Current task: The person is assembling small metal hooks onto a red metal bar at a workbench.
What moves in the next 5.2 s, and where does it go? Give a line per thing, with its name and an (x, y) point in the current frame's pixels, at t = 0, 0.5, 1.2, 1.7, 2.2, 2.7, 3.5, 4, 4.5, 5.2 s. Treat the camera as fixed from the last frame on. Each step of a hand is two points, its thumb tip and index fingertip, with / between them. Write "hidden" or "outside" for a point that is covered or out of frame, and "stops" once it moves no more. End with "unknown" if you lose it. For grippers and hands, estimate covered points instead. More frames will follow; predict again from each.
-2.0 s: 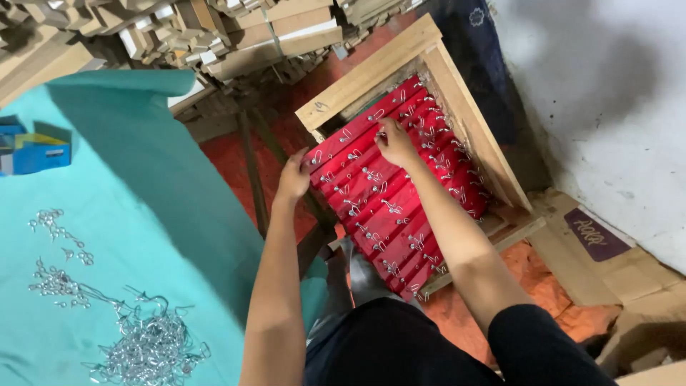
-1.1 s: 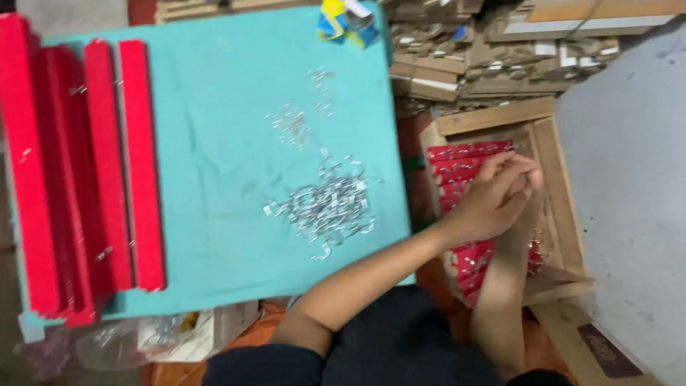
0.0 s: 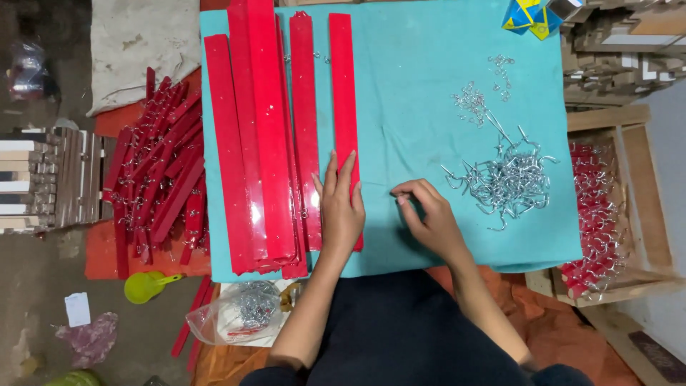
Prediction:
long red bar: (345, 131) (369, 138) (406, 113) stops
small metal hook: hidden hidden hidden hidden hidden (524, 158) (435, 164) (427, 180) (425, 187) (425, 212)
small metal hook: hidden hidden hidden hidden hidden hidden (420, 172) (400, 170) (386, 168) (388, 180)
left hand: (358, 183)/(354, 151) (390, 188)/(397, 159) (414, 177)/(417, 148) (417, 257)/(406, 172) (415, 241)/(404, 172) (419, 244)/(405, 175) (420, 176)/(425, 165) (408, 176)/(407, 172) (408, 176)/(394, 177) (395, 191)/(391, 176)
right hand: (400, 197)/(392, 191) (398, 187)/(394, 175) (510, 141)/(511, 130) (508, 171)/(508, 164) (530, 155)/(533, 155) (537, 143)/(533, 144) (450, 156)/(447, 153) (428, 166)/(422, 165) (406, 185)/(406, 194) (418, 205)/(430, 223)

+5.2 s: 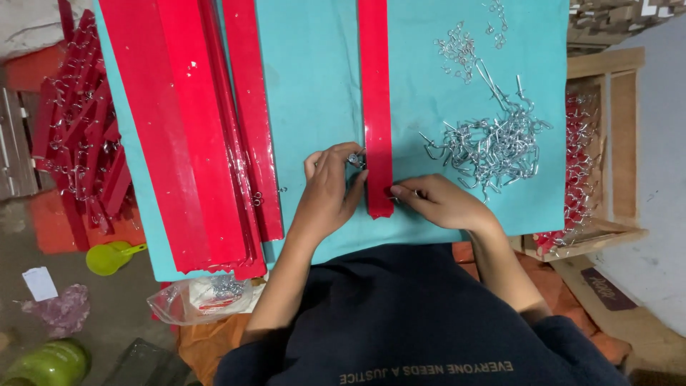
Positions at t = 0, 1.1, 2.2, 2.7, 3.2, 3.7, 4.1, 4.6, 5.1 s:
small metal hook: (401, 196) (400, 194) (403, 198) (398, 209) (389, 207) (389, 217) stops
small metal hook: (357, 160) (357, 163) (360, 162) (361, 161) (360, 162) (379, 162) (391, 137) (413, 128) (401, 150)
left hand: (366, 173)/(360, 155) (368, 182)/(358, 161) (372, 186)/(359, 162) (373, 186)/(359, 164) (359, 172)/(355, 165) (379, 166)/(378, 162) (399, 140)/(398, 132) (377, 156)/(374, 117) (373, 170)/(372, 140)
right hand: (393, 188)/(407, 210) (392, 190)/(404, 206) (397, 191)/(404, 210) (396, 204)/(401, 212) (392, 209)/(398, 206) (400, 228)/(409, 210) (392, 156)/(389, 163) (420, 114)/(418, 142) (409, 143)/(414, 155)

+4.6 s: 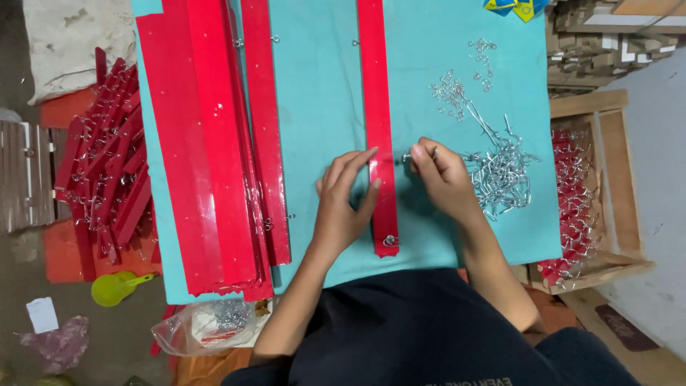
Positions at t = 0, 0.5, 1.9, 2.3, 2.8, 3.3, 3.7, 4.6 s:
small metal hook: (409, 159) (400, 178) (385, 183) stops
small metal hook: hidden hidden hidden (460, 148) (396, 118) (393, 118) (384, 121) (379, 121)
left hand: (377, 183)/(374, 149) (374, 197)/(373, 169) (376, 198)/(378, 169) (383, 196)/(381, 161) (385, 198)/(374, 155) (382, 196)/(372, 157) (383, 195)/(374, 157) (384, 204)/(376, 164)
right hand: (416, 146)/(415, 171) (406, 172)/(412, 184) (462, 186)/(485, 182) (461, 142)/(457, 140) (395, 107)/(399, 109) (389, 108)/(393, 110) (382, 112)/(388, 117) (415, 164)/(417, 145)

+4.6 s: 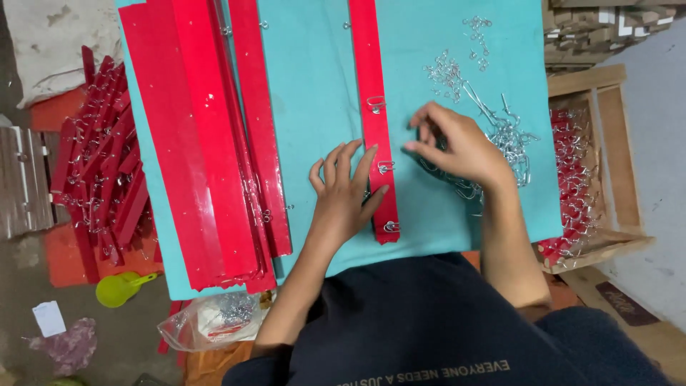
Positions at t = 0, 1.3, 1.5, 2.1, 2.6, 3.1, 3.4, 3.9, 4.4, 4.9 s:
small metal hook: hidden (407, 103) (393, 36) (379, 27) (370, 40) (372, 34) stops
small metal hook: hidden hidden hidden hidden hidden hidden (441, 138) (393, 145) (372, 137) outside
left hand: (384, 189)/(374, 148) (391, 161)/(378, 123) (398, 174)/(389, 141) (389, 171)/(385, 147) (391, 170)/(388, 148) (389, 175)/(385, 153) (402, 185)/(388, 137) (387, 163)/(387, 156) (364, 154)/(372, 137) (405, 186)/(378, 135)
right hand: (413, 146)/(415, 127) (406, 77)/(409, 117) (393, 14)/(395, 52) (377, 7)/(388, 35) (369, 34)/(380, 52) (409, 79)/(416, 70) (444, 140)/(444, 134) (389, 144)/(399, 139) (356, 117)/(369, 134) outside

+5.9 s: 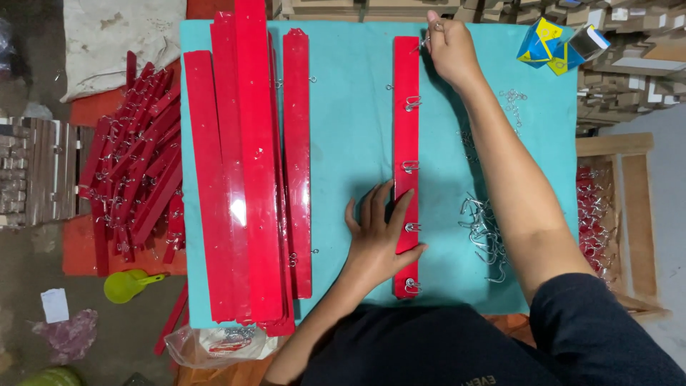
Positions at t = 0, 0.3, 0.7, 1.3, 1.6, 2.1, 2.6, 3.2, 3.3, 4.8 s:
long red bar: (406, 168) (406, 168) (406, 168) (409, 168) (408, 163) (409, 167) (408, 169) (407, 169) (408, 170) (505, 177)
left hand: (426, 245)/(410, 195) (426, 245)/(411, 195) (425, 243)/(408, 190) (415, 239)/(405, 192) (414, 241)/(407, 196) (414, 248)/(409, 200) (414, 248)/(409, 202) (411, 248)/(410, 199) (408, 248)/(408, 193) (467, 259)/(485, 236)
right hand: (430, 15)/(435, 50) (430, 16)/(435, 50) (416, 28)/(425, 57) outside/(415, 35) (426, 17)/(429, 18) (433, 21)/(428, 15) (421, 16)/(423, 16) (423, 17)/(427, 24) unknown

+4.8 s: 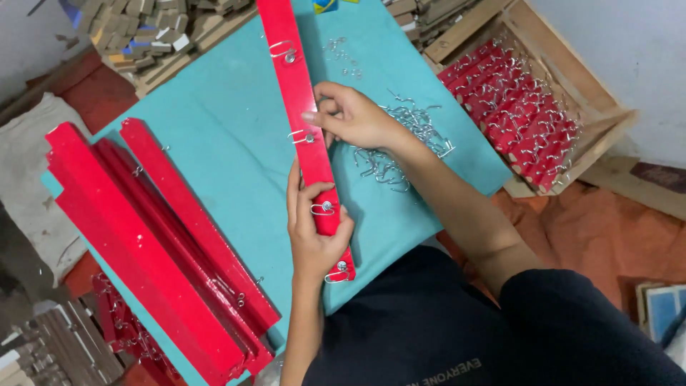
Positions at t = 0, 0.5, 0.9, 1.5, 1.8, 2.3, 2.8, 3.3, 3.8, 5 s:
long red bar: (308, 129) (481, 45) (522, 63) (492, 36) (479, 41) (481, 36) (476, 40) (487, 24) (479, 34) (483, 39)
left hand: (339, 210)/(329, 184) (435, 115)/(449, 88) (550, 70)/(507, 60) (477, 54)/(461, 53) (451, 60)/(437, 57) (458, 65)/(441, 64) (461, 58)/(447, 54) (463, 55)/(447, 52) (439, 74)/(422, 69) (422, 132)/(430, 112)
right hand: (306, 117)/(308, 107) (496, 24)/(490, 17) (543, 44)/(537, 55) (491, 37)/(492, 47) (476, 47)/(480, 57) (486, 37)/(485, 59) (474, 48)/(479, 53) (472, 47)/(470, 57) (474, 56)/(471, 52) (488, 57)/(470, 68)

